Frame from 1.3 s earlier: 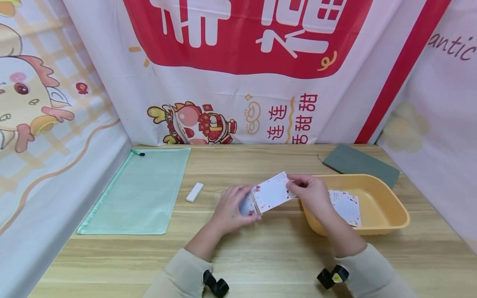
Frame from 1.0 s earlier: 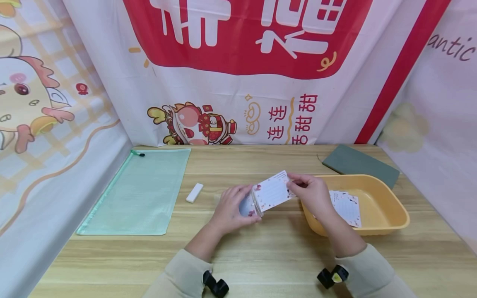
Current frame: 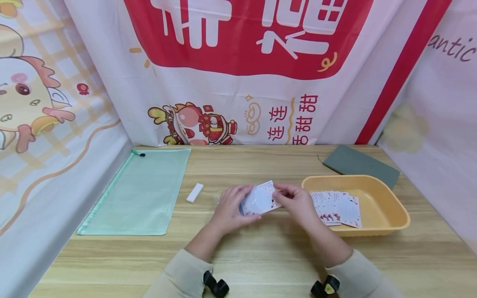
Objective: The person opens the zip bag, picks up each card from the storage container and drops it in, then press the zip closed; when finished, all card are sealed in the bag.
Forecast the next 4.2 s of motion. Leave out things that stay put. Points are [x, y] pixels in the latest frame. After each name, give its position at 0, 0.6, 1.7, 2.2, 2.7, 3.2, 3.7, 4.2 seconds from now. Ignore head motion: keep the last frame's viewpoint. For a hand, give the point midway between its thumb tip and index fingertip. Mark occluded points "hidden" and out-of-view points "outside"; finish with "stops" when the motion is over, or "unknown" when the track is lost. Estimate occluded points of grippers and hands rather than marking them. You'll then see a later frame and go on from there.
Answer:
white card with red decorations: [260, 199] [256, 202] [249, 205] stops
white card with red decorations: [347, 209] [347, 209] [347, 209] [347, 209] [347, 209] [347, 209] [346, 208] [348, 198]
right hand: [270, 189] [266, 194] [275, 189] [314, 181] [335, 185] [339, 200] [341, 197] [351, 184]

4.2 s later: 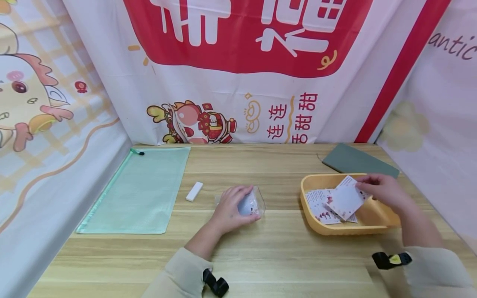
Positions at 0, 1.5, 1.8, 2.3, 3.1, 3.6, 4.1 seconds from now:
white card with red decorations: [347, 197] [278, 195] [276, 195] [271, 195] [259, 199] [252, 202] [248, 204]
right hand: [351, 183] [291, 187] [289, 187] [283, 185] [270, 189] [258, 197] [252, 200]

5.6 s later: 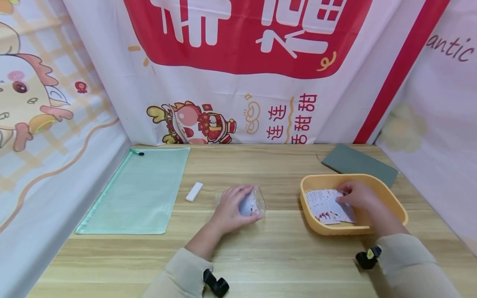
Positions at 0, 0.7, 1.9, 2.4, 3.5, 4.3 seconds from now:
white card with red decorations: [341, 206] [335, 207] [306, 180] [279, 191] [262, 198] [253, 202]
right hand: [331, 195] [333, 195] [320, 173] [292, 184] [271, 190] [260, 197]

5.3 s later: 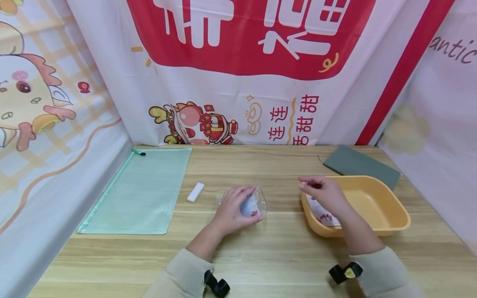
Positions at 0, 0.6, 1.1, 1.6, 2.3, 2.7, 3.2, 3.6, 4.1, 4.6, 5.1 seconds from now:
white card with red decorations: [339, 207] [339, 207] [339, 207] [336, 209] [332, 209] [331, 195] [327, 180] [295, 190] [273, 191] [265, 194] [264, 199]
right hand: [294, 182] [329, 187] [332, 195] [326, 197] [332, 195] [334, 183] [339, 172] [308, 181] [285, 184] [275, 192] [274, 194]

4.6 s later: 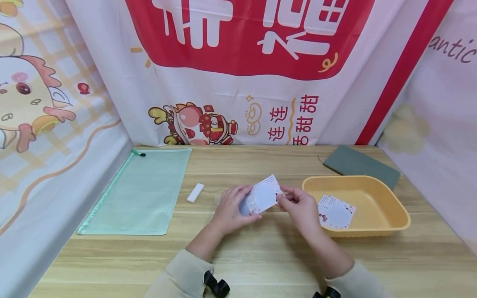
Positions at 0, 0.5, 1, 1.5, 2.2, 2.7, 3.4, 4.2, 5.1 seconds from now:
white card with red decorations: [264, 195] [263, 199] [254, 204] stops
white card with red decorations: [336, 214] [336, 214] [336, 214] [336, 214] [336, 214] [333, 214] [334, 212] [336, 186] [283, 196]
right hand: [274, 192] [274, 194] [260, 202] [267, 196] [317, 178] [330, 198] [334, 200] [345, 175] [296, 186]

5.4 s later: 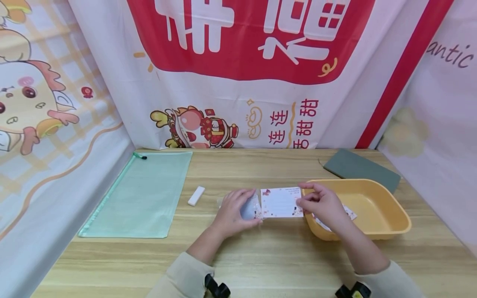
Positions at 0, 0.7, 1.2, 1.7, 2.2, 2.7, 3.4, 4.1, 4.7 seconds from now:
white card with red decorations: [282, 203] [270, 204] [271, 200] [260, 205] [258, 206] [251, 208] stops
right hand: [293, 192] [277, 191] [279, 186] [267, 193] [268, 199] [256, 205] [304, 187] [330, 202] [331, 204]

